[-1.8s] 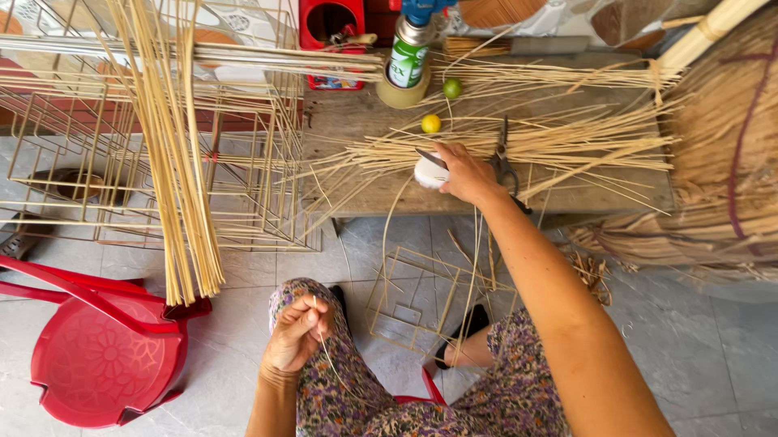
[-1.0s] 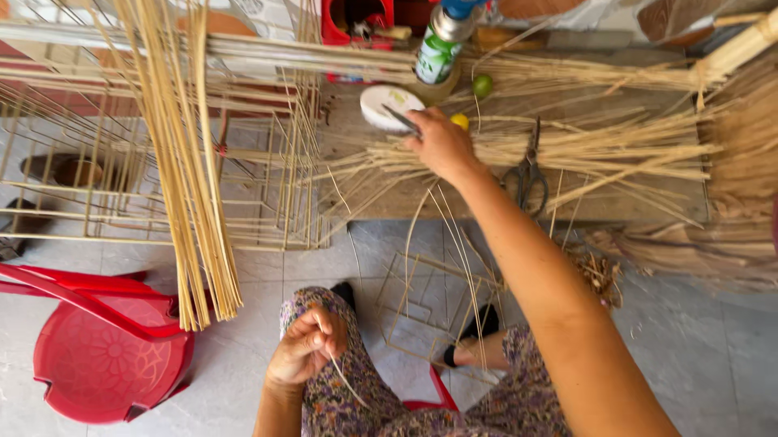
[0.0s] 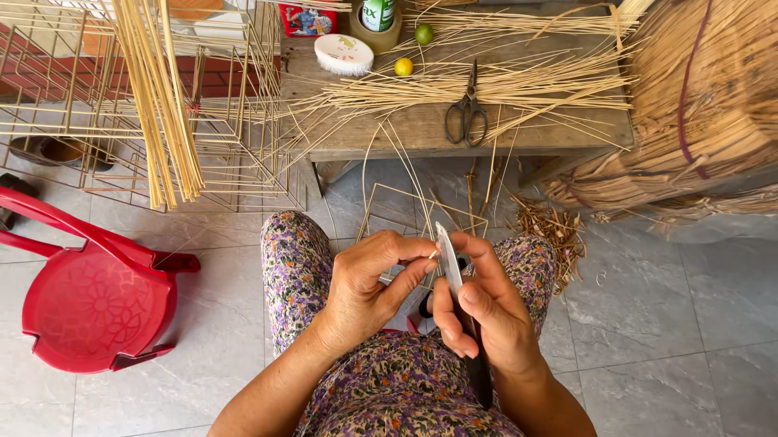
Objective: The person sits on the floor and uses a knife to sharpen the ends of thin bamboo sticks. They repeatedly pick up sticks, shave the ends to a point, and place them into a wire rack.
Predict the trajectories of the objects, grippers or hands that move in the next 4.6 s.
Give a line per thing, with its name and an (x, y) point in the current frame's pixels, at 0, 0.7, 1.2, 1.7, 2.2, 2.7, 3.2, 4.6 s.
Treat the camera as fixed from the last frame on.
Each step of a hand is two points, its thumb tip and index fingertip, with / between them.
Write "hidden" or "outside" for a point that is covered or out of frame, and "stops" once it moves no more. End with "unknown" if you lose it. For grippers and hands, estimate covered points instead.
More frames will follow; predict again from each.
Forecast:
black-handled knife: (464, 313) (467, 318) (470, 318) (470, 316) (468, 314) (480, 310) (480, 306) (466, 264)
thin bamboo strip: (430, 256) (437, 260) (442, 258) (445, 256) (448, 256) (450, 255) (444, 249) (400, 260)
left hand: (435, 265)/(431, 248) (442, 267)/(441, 249) (445, 266)/(445, 247) (445, 262)/(445, 246) (442, 262)/(450, 242) (446, 255)/(450, 247) (444, 249)/(442, 240) (436, 272)/(456, 249)
right hand: (471, 284)/(443, 237) (474, 293)/(450, 247) (477, 294)/(457, 244) (478, 291)/(457, 242) (471, 290)/(457, 246) (501, 277)/(456, 241) (501, 276)/(455, 237) (476, 229)/(428, 228)

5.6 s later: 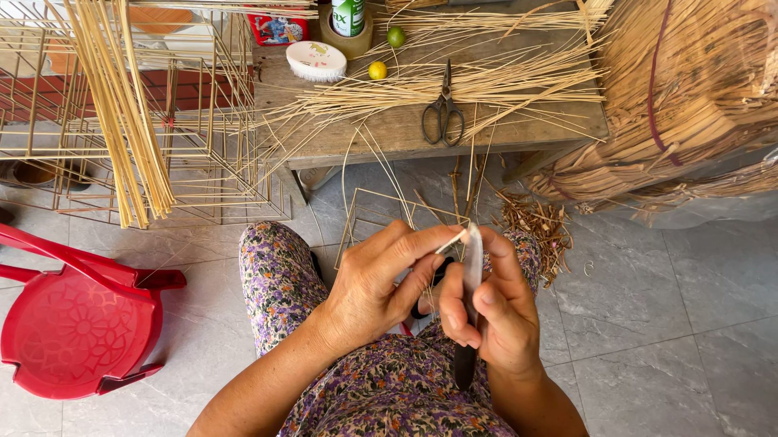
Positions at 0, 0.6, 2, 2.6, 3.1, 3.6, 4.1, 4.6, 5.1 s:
black-handled knife: (469, 306) (463, 262) (447, 325) (444, 313) (448, 301) (438, 308) (418, 300) (405, 287) (476, 271)
thin bamboo strip: (447, 244) (465, 224) (414, 265) (369, 244) (413, 249) (398, 249) (398, 239) (348, 240) (374, 220)
left hand: (439, 259)/(450, 227) (406, 191)/(417, 153) (422, 278)/(419, 267) (397, 269)/(420, 240) (408, 266)/(406, 239) (391, 251)/(380, 247) (391, 241)/(378, 238) (338, 223)/(329, 222) (271, 220)/(276, 192)
right hand: (491, 288)/(472, 225) (461, 231)/(448, 241) (448, 304)/(420, 259) (439, 288)/(422, 254) (463, 266)/(434, 248) (452, 267)/(414, 235) (411, 264)/(394, 228) (398, 245)/(374, 229) (497, 235)/(456, 207)

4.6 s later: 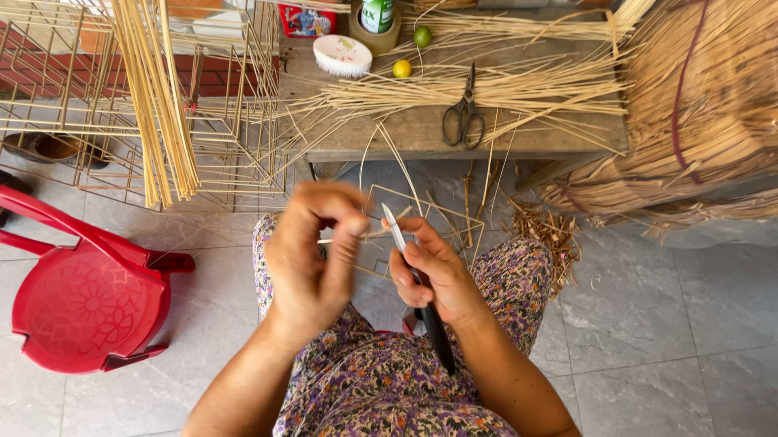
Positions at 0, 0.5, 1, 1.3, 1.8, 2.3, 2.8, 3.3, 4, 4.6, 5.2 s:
black-handled knife: (418, 285) (493, 273) (478, 273) (438, 294) (440, 290) (435, 302) (415, 307) (410, 312) (430, 272) (574, 272) (479, 271)
thin bamboo strip: (365, 235) (394, 216) (407, 216) (413, 221) (407, 216) (414, 213) (403, 209) (260, 169) (288, 211) (401, 147) (456, 212)
left hand: (359, 217)/(349, 216) (292, 210)/(297, 183) (400, 230)/(400, 218) (406, 230)/(399, 222) (400, 224)/(396, 210) (411, 217)/(407, 208) (408, 213)/(406, 203) (224, 131)/(238, 138) (240, 174)/(245, 169) (185, 205)/(205, 209) (339, 225)/(354, 220)
right hand: (413, 243)/(389, 226) (516, 239)/(476, 208) (492, 237)/(456, 195) (434, 258)/(415, 218) (435, 261)/(416, 216) (424, 258)/(405, 216) (386, 262)/(372, 233) (373, 275)/(366, 256) (438, 247)/(410, 223) (617, 227)/(601, 224) (489, 255)/(471, 212)

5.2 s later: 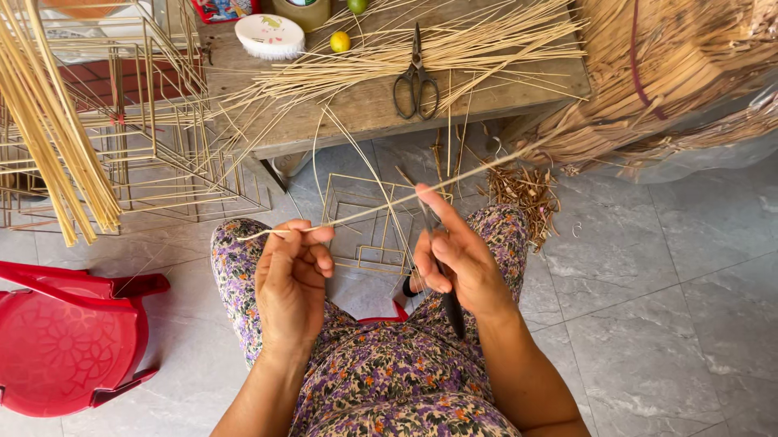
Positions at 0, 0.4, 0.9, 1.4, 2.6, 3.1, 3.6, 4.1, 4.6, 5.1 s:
black-handled knife: (438, 257) (438, 262) (435, 281) (470, 257) (422, 250) (531, 248) (419, 270) (445, 242) (496, 201) (559, 204)
thin bamboo strip: (407, 199) (452, 192) (458, 205) (448, 223) (400, 202) (418, 186) (503, 174) (458, 167) (459, 181) (419, 184)
left hand: (286, 234)/(302, 225) (336, 304)/(337, 279) (371, 293)/(375, 280) (349, 316)/(352, 306) (320, 218)/(342, 176) (307, 212)/(305, 205) (379, 261)/(389, 257) (363, 284)/(373, 275) (339, 299)/(350, 290) (311, 297)/(321, 286)
right hand: (444, 240)/(422, 197) (425, 241)/(404, 218) (416, 267)/(409, 237) (456, 234)/(448, 222) (411, 256)/(389, 238) (508, 230)/(518, 175) (400, 260)/(386, 228) (426, 226)/(412, 210) (488, 170)/(475, 155) (584, 145)/(598, 100)

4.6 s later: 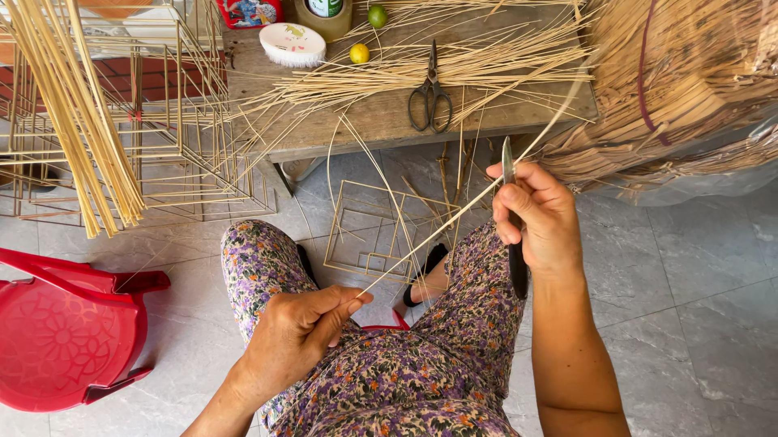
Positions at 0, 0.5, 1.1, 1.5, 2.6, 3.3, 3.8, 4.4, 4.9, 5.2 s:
black-handled knife: (514, 218) (575, 225) (453, 233) (578, 220) (451, 271) (416, 288) (497, 246) (482, 250) (493, 247) (486, 238)
thin bamboo strip: (480, 197) (439, 197) (434, 197) (459, 223) (463, 199) (414, 180) (425, 244) (416, 229) (400, 261) (406, 252)
left hand: (356, 305)/(366, 297) (327, 301)/(336, 291) (341, 296)/(348, 284) (336, 304)/(346, 297) (348, 295)/(355, 282) (386, 273)/(389, 268) (338, 303)/(341, 301) (330, 297)/(331, 289) (318, 294)/(318, 283) (319, 295)/(321, 285)
right hand: (508, 187)/(496, 172) (605, 170)/(620, 127) (435, 240)/(433, 196) (586, 176)/(605, 141) (433, 246)/(423, 211) (394, 270)/(377, 249) (491, 218)/(476, 188) (478, 257)/(470, 198) (477, 260)/(453, 228) (472, 252)/(457, 217)

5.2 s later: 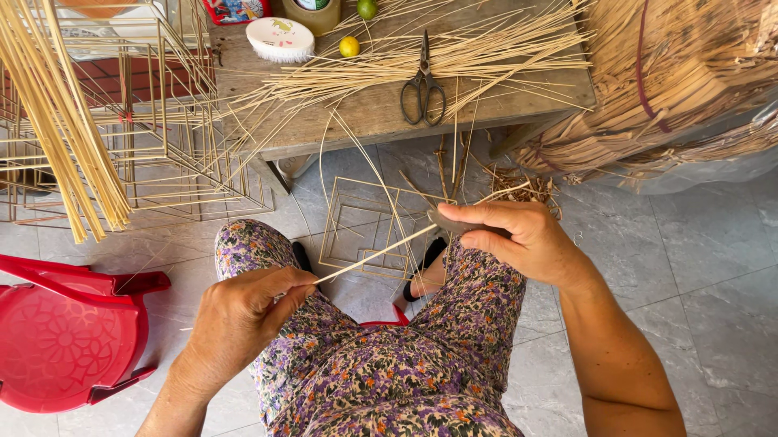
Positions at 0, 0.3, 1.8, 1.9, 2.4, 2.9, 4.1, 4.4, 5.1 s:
black-handled knife: (477, 228) (464, 197) (435, 235) (434, 233) (618, 256) (443, 304) (448, 234) (446, 229) (429, 243)
thin bamboo strip: (395, 245) (400, 222) (400, 234) (398, 236) (267, 103) (361, 159) (403, 204) (401, 208) (379, 194)
left hand: (309, 292)/(311, 282) (332, 288)/(330, 281) (407, 153)/(416, 152) (400, 141)/(409, 138) (240, 66)/(248, 62) (344, 125)/(348, 120) (410, 181)/(417, 166) (409, 185)/(417, 171) (393, 162)/(397, 147)
right hand: (463, 243)/(446, 208) (454, 204)/(452, 167) (430, 254)/(425, 218) (432, 251)/(429, 218) (652, 229)/(648, 203) (407, 254)/(395, 246) (441, 205)/(443, 135) (449, 194)/(430, 139) (421, 202)/(407, 159)

